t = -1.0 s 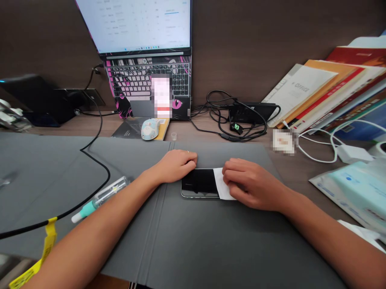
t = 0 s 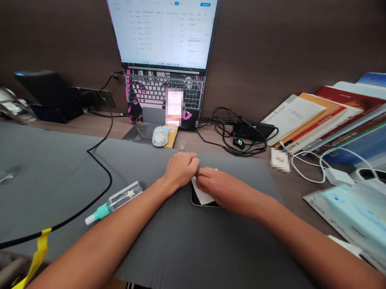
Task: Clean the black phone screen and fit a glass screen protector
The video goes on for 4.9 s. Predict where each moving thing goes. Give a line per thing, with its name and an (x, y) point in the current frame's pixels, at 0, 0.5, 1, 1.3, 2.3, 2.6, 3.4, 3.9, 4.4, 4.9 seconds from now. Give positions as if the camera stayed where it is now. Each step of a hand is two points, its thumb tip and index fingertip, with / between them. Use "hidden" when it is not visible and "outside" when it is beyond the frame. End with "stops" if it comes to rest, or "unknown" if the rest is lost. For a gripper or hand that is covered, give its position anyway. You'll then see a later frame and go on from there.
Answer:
white folded cleaning wipe: (203, 192) (205, 194) (217, 213) (205, 212) (211, 206) (214, 194) (219, 191) (221, 193) (237, 195) (212, 194)
right hand: (209, 187)/(205, 195) (206, 188)/(207, 197) (209, 200)/(211, 210) (198, 200)/(200, 208) (203, 193)/(205, 201) (207, 184)/(210, 192) (216, 183)/(214, 191) (218, 182)/(217, 189) (230, 182)/(230, 188) (211, 187)/(211, 193)

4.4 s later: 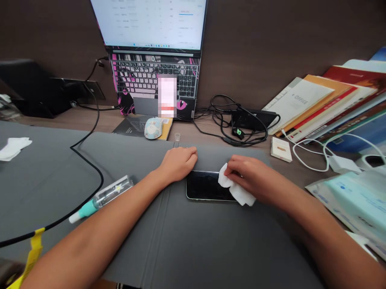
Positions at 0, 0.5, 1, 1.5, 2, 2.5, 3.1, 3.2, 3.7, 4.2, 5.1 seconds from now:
white folded cleaning wipe: (235, 187) (208, 186) (195, 191) (218, 189) (193, 189) (201, 200) (209, 203) (214, 203) (202, 205) (196, 206) (197, 185)
right hand: (228, 173)/(228, 180) (207, 180)/(207, 186) (194, 193)/(193, 197) (212, 181)/(211, 189) (193, 189)/(190, 190) (200, 196)/(201, 205) (205, 197)/(205, 206) (209, 197)/(210, 208) (202, 198)/(200, 208) (196, 200)/(194, 209) (194, 178)/(190, 182)

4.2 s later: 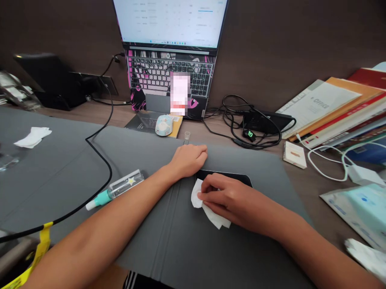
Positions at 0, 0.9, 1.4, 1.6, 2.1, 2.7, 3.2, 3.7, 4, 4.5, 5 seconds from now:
white folded cleaning wipe: (207, 206) (208, 185) (209, 189) (208, 191) (206, 189) (213, 182) (222, 176) (219, 173) (209, 172) (227, 176) (231, 170)
left hand: (204, 153)/(204, 159) (203, 151)/(203, 159) (203, 151)/(203, 159) (203, 151)/(203, 159) (203, 151)/(204, 159) (203, 150)/(204, 158) (203, 152)/(204, 159) (203, 152)/(204, 158) (203, 151)/(204, 159) (213, 192)/(206, 172) (205, 195)/(204, 172)
right hand: (207, 200)/(205, 209) (205, 177)/(200, 181) (205, 184)/(202, 188) (205, 185)/(202, 191) (205, 184)/(200, 187) (216, 179)/(206, 182) (220, 169)/(220, 177) (222, 177)/(214, 177) (211, 190)/(205, 186) (232, 179)/(232, 183) (233, 173)/(232, 178)

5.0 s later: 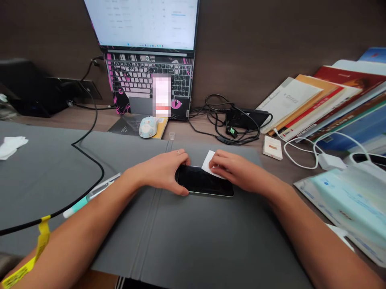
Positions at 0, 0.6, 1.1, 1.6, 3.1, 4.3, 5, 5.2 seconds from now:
white folded cleaning wipe: (210, 165) (214, 180) (222, 179) (219, 180) (208, 187) (182, 175) (207, 166) (219, 170)
left hand: (186, 191)/(186, 169) (186, 191)/(186, 169) (186, 191)/(185, 169) (186, 191)/(186, 169) (186, 191)/(185, 170) (183, 161)/(182, 166) stops
right hand: (212, 168)/(212, 172) (212, 182)/(215, 186) (215, 175)/(220, 179) (212, 176)/(216, 181) (206, 185)/(210, 190) (183, 180)/(186, 187) (209, 171)/(209, 175) (217, 171)/(219, 174)

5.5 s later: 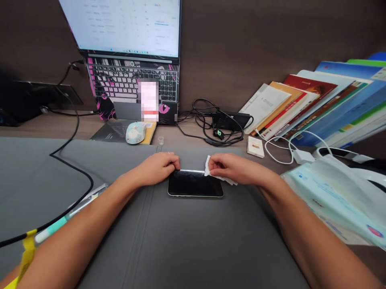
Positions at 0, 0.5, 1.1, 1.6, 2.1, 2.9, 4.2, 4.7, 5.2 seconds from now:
white folded cleaning wipe: (214, 171) (218, 178) (225, 180) (222, 182) (221, 186) (226, 189) (177, 168) (180, 167) (187, 169)
left hand: (174, 166)/(177, 172) (173, 166)/(176, 172) (173, 166)/(176, 171) (173, 166)/(176, 171) (172, 166)/(176, 171) (172, 166)/(177, 170) (175, 157)/(179, 163) (178, 157)/(180, 164) (183, 153)/(178, 165)
right hand: (211, 172)/(213, 174) (213, 178)/(218, 179) (214, 177)/(222, 179) (212, 178)/(218, 180) (212, 181)/(219, 183) (215, 181)/(223, 185) (183, 186)/(176, 177) (183, 185)/(179, 177) (189, 176)/(191, 181)

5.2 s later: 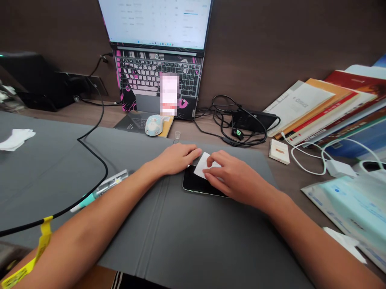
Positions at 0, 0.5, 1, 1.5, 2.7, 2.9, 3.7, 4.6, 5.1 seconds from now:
white folded cleaning wipe: (204, 166) (198, 166) (204, 167) (199, 167) (208, 181) (213, 181) (200, 177) (201, 173) (224, 177)
left hand: (201, 150)/(194, 162) (198, 150)/(197, 156) (197, 160)/(204, 155) (188, 161)/(200, 150) (208, 188)/(213, 189) (208, 189)/(219, 189) (195, 180)/(203, 178) (195, 177)/(203, 176) (219, 197)/(232, 187)
right hand: (207, 174)/(207, 179) (200, 178)/(191, 170) (212, 172)/(201, 171) (212, 165)/(204, 157) (215, 161)/(214, 163) (215, 161)/(214, 162) (217, 176)/(213, 167) (229, 195)/(228, 173) (229, 195)/(228, 177)

